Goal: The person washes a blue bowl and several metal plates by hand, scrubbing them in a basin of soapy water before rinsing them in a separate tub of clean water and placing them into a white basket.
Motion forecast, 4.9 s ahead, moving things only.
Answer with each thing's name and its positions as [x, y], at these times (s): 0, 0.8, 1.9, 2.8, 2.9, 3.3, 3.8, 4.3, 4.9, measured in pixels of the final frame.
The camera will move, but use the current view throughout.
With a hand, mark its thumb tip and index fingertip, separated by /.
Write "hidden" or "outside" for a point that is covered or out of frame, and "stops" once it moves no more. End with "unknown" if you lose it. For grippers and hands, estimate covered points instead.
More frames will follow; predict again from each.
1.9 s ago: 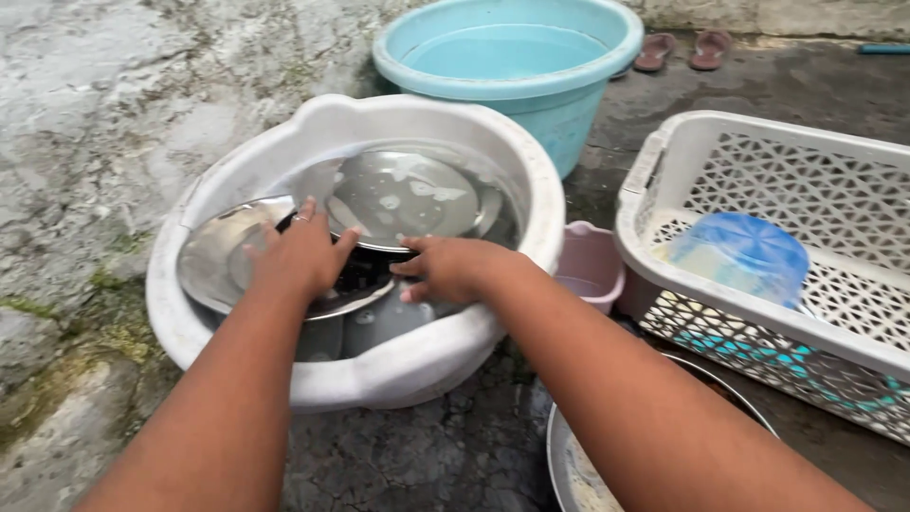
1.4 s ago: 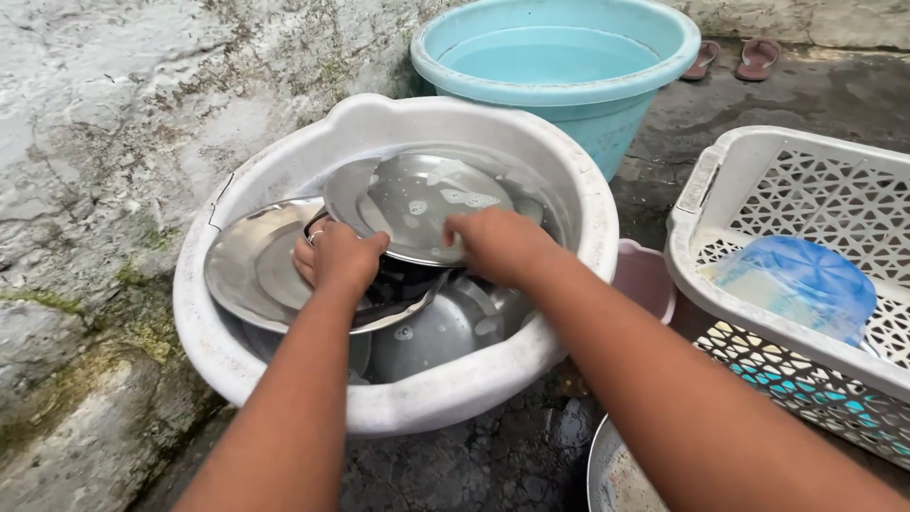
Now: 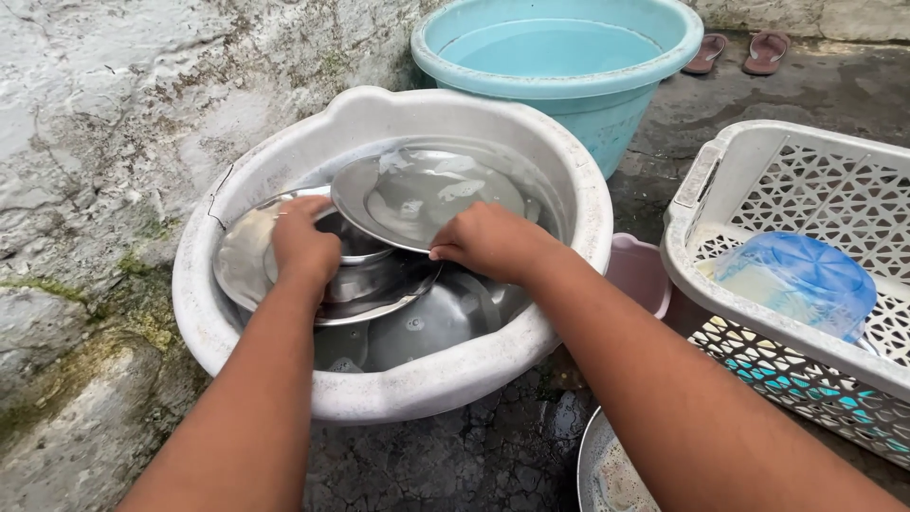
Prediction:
small steel bowl: [351, 239] [416, 179] [475, 193] [452, 193] [446, 195] [437, 194] [444, 193] [446, 192] [435, 199]
left hand: [320, 242]/[332, 197] [388, 166]/[398, 93] [433, 196]/[432, 187] [420, 205]/[406, 193] [409, 206]/[399, 192] [398, 202]/[394, 190] [402, 195]/[397, 194] [407, 179]/[402, 197] [412, 164]/[420, 188]
right hand: [433, 255]/[435, 255] [453, 270]/[427, 255] [493, 225]/[489, 202] [482, 167]/[483, 161] [481, 172]/[486, 164] [421, 213]/[423, 212] [433, 204]/[447, 194] [436, 231]/[425, 210] [422, 197]/[429, 189]

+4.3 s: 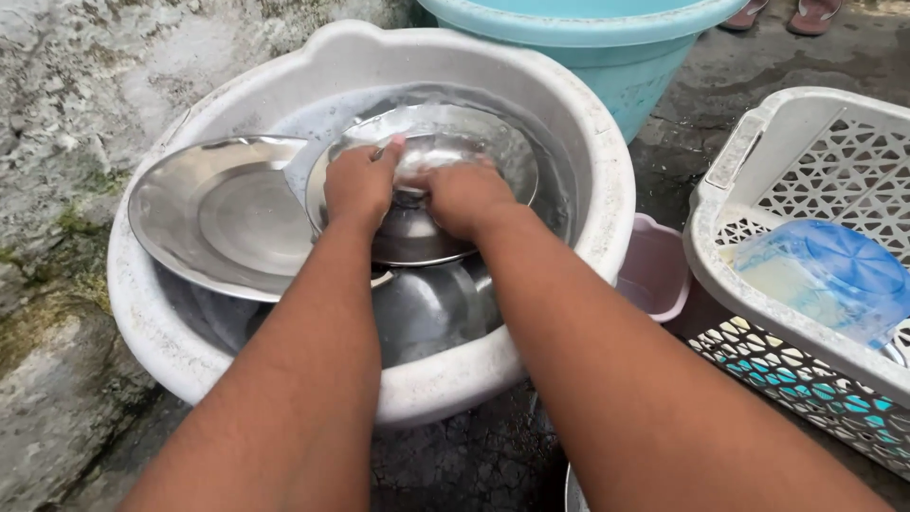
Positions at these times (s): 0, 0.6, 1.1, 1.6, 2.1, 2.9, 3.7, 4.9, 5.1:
small steel bowl: [434, 165] [416, 175] [408, 179] [405, 187] [401, 183] [428, 165] [430, 83] [428, 169] [446, 170]
left hand: [392, 145]/[386, 165] [395, 127]/[406, 156] [377, 181]/[373, 140] [365, 187]/[372, 141] [376, 168]/[379, 141] [391, 162]/[385, 141] [347, 121]/[366, 138] [402, 170]/[398, 157] [413, 174]/[423, 168]
right hand: [422, 208]/[411, 182] [403, 169]/[414, 159] [524, 145]/[511, 136] [475, 81]/[435, 82] [392, 199]/[389, 205] [422, 182]/[418, 169] [492, 63]/[483, 92] [420, 196]/[413, 182] [430, 188]/[430, 158]

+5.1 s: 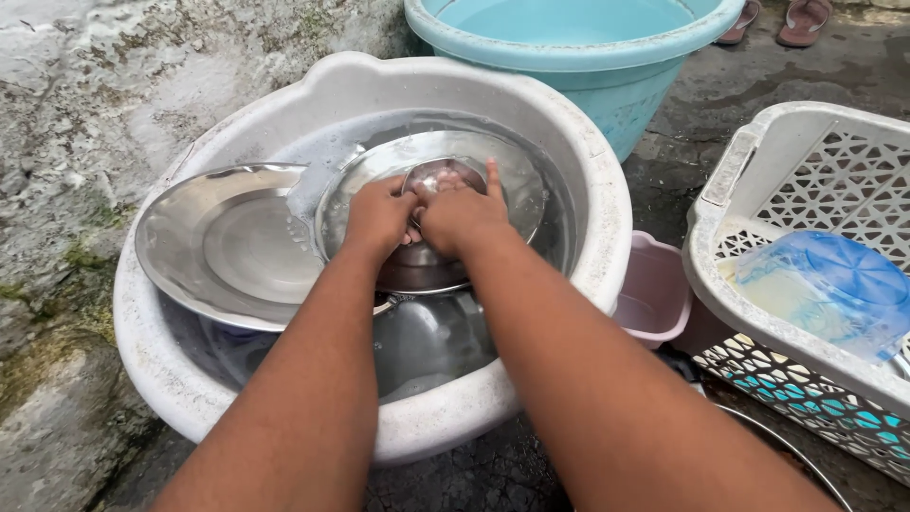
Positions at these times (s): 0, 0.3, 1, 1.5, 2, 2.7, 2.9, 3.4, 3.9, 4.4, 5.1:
small steel bowl: [444, 191] [393, 175] [416, 166] [482, 165] [455, 179] [417, 189] [457, 184] [421, 191] [421, 206] [452, 160] [620, 133]
left hand: [411, 196]/[420, 189] [373, 187]/[369, 186] [353, 150]/[362, 175] [393, 169]/[405, 175] [414, 180]/[390, 169] [342, 156]/[374, 162] [427, 173]/[435, 183] [415, 192]/[400, 182] [386, 198]/[400, 187] [396, 120]/[398, 150] [542, 95]/[558, 126]
right hand: [429, 210]/[428, 180] [407, 216]/[395, 218] [422, 129]/[431, 145] [448, 188]/[450, 184] [432, 214]/[445, 197] [414, 226]/[394, 211] [453, 215]/[428, 200] [459, 216]/[441, 210] [431, 245]/[437, 231] [494, 128]/[485, 150] [640, 144]/[637, 136]

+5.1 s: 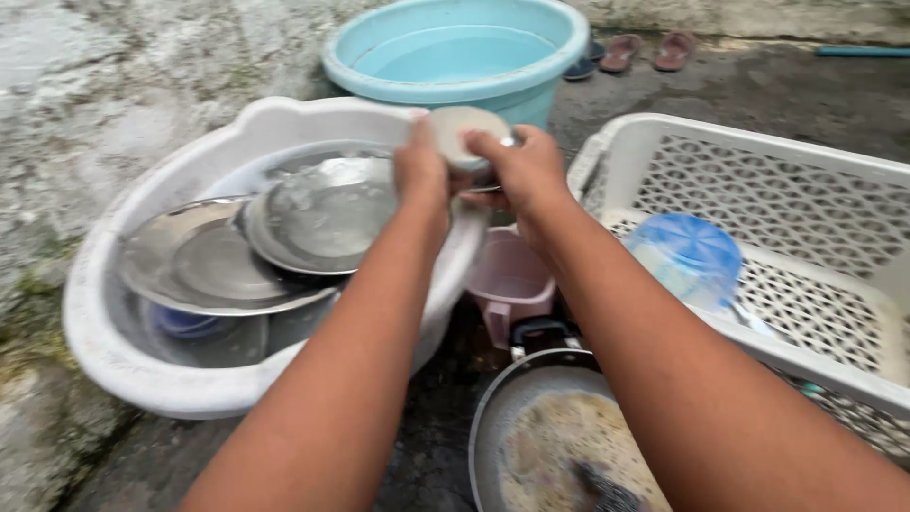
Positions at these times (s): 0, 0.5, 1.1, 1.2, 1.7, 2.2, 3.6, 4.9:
small steel bowl: [468, 142] [685, 215] [678, 257] [678, 263] [656, 257] stops
round steel plate: [336, 215] [336, 215] [336, 215] [336, 215] [336, 215] [336, 215] [354, 207] [364, 217]
left hand: [409, 121]/[434, 143] [721, 211]/[638, 196] [681, 279]/[637, 233] [681, 270]/[641, 229] [640, 222]/[644, 200] [601, 234]/[595, 237] [306, 243]/[276, 209] [306, 245]/[290, 214]
right hand: [459, 146]/[468, 142] [746, 190]/[714, 218] [693, 285]/[707, 274] [696, 284]/[713, 266] [651, 309]/[637, 291] [620, 301]/[620, 272] [377, 238]/[390, 202] [324, 229]/[330, 199]

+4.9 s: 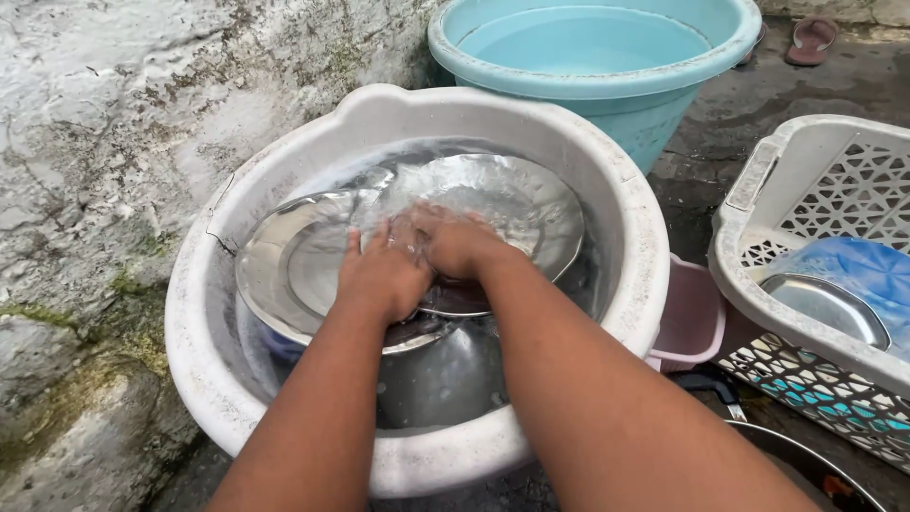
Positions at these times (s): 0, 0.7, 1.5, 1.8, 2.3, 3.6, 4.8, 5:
round steel plate: [476, 230] [468, 229] [463, 237] [453, 247] [443, 242] [439, 231] [423, 211] [418, 204]
left hand: [418, 260]/[399, 221] [398, 249]/[371, 219] [352, 219]/[352, 228] [343, 222]/[340, 224] [362, 238]/[336, 222] [384, 251]/[342, 213] [341, 223]/[286, 188] [339, 220]/[284, 179]
right hand: [435, 241]/[439, 206] [464, 203]/[462, 191] [487, 209]/[538, 187] [513, 213]/[542, 207] [533, 197]/[549, 195] [521, 201]/[547, 196] [522, 177]/[520, 171] [527, 171]/[519, 168]

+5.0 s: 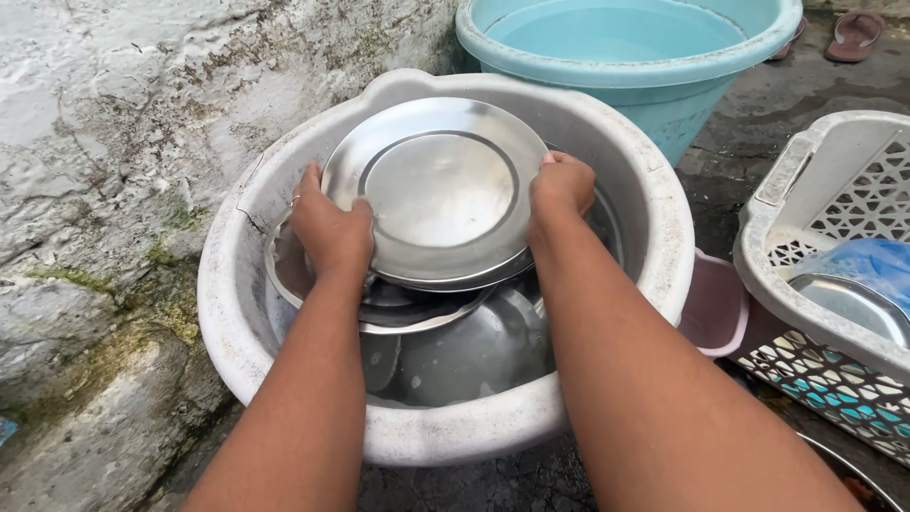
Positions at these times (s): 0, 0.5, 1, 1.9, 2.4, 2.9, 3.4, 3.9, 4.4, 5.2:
round steel plate: [438, 189] [458, 202] [480, 213] [475, 204] [481, 203] [467, 193] [380, 147] [433, 182] [461, 193] [486, 208]
left hand: [360, 202]/[308, 160] [367, 210]/[350, 211] [382, 209]/[375, 216] [375, 216]/[366, 213] [383, 215]/[369, 215] [384, 177]/[383, 185] [329, 171]/[318, 146] [360, 195]/[325, 174] [382, 220]/[346, 201] [395, 213]/[378, 211]
right hand: [548, 158]/[540, 156] [480, 184]/[529, 159] [431, 204]/[445, 181] [441, 215]/[456, 183] [479, 197]/[470, 188] [500, 193]/[526, 183] [558, 171]/[554, 169] [573, 165]/[568, 162] [416, 229]/[427, 206] [406, 222]/[402, 204]

